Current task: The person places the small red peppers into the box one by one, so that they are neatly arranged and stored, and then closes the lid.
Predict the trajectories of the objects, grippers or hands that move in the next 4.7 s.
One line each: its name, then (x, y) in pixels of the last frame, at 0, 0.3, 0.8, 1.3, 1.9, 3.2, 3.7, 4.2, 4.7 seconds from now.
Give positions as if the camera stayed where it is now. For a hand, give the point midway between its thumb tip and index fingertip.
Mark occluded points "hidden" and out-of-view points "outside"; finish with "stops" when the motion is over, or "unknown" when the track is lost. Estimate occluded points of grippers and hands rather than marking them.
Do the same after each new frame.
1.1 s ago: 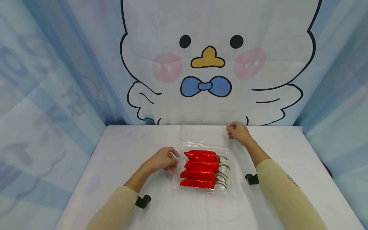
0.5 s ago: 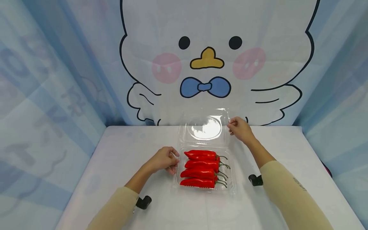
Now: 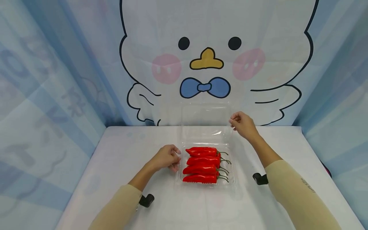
clear plastic clamshell box: (206, 164) (206, 161) (207, 155) (208, 151) (208, 147) stops
left hand: (182, 156) (183, 154) (183, 149) (184, 146) (184, 142) (181, 139) (182, 146) (183, 151) (184, 157)
right hand: (232, 120) (233, 119) (235, 119) (237, 124) (238, 135) (237, 143) (238, 147) (238, 151) (239, 153)

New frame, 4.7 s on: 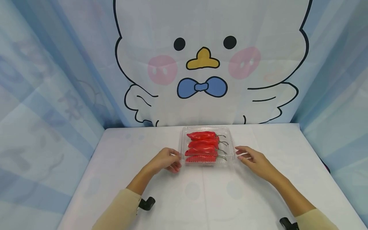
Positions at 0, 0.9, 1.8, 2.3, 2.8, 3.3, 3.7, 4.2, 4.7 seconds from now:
right hand: (237, 152) (234, 161) (234, 163) stops

